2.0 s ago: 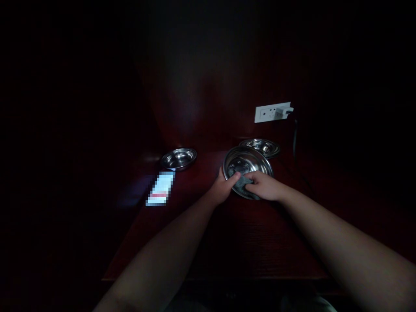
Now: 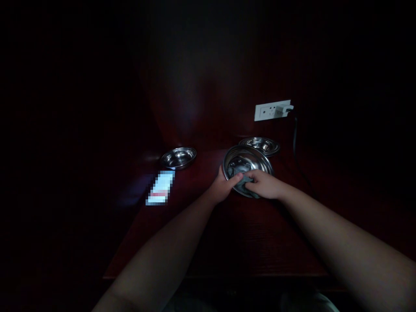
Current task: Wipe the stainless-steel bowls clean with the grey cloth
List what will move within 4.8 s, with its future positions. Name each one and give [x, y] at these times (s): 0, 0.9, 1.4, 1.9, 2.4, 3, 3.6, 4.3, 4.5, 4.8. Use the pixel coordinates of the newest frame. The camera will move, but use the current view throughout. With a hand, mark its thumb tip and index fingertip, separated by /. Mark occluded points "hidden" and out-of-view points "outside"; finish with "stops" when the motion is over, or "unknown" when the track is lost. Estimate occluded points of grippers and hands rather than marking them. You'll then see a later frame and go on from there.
left hand: [242, 174]/[232, 161] [237, 173]/[231, 163] [236, 172]/[230, 162] [229, 167]/[229, 162] [232, 168]/[229, 163] [237, 171]/[230, 163] stops

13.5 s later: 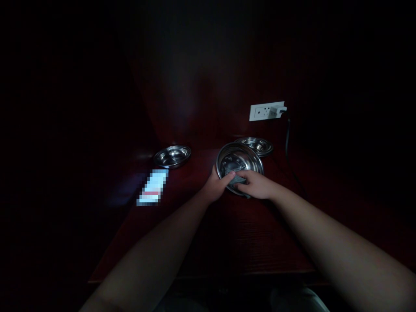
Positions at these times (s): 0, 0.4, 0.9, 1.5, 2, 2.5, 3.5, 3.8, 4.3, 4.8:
right hand: [236, 186]/[231, 186] [237, 184]/[235, 186] [240, 185]/[239, 187] [237, 187]/[235, 188] [237, 187]/[234, 188] [238, 186]/[235, 188] [238, 186]/[236, 188] [238, 186]/[236, 188] [239, 186]/[237, 188] [242, 185]/[240, 187]

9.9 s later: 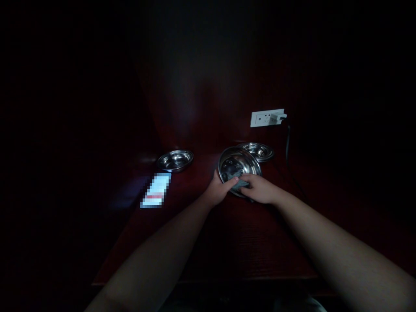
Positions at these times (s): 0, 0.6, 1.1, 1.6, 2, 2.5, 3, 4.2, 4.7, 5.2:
left hand: [238, 179]/[228, 165] [237, 179]/[228, 166] [238, 178]/[228, 166] [237, 178]/[227, 166] [236, 176]/[227, 167] [236, 178]/[230, 166] [236, 178]/[230, 167] [238, 177]/[233, 165] [234, 171]/[234, 168] [237, 175]/[233, 168]

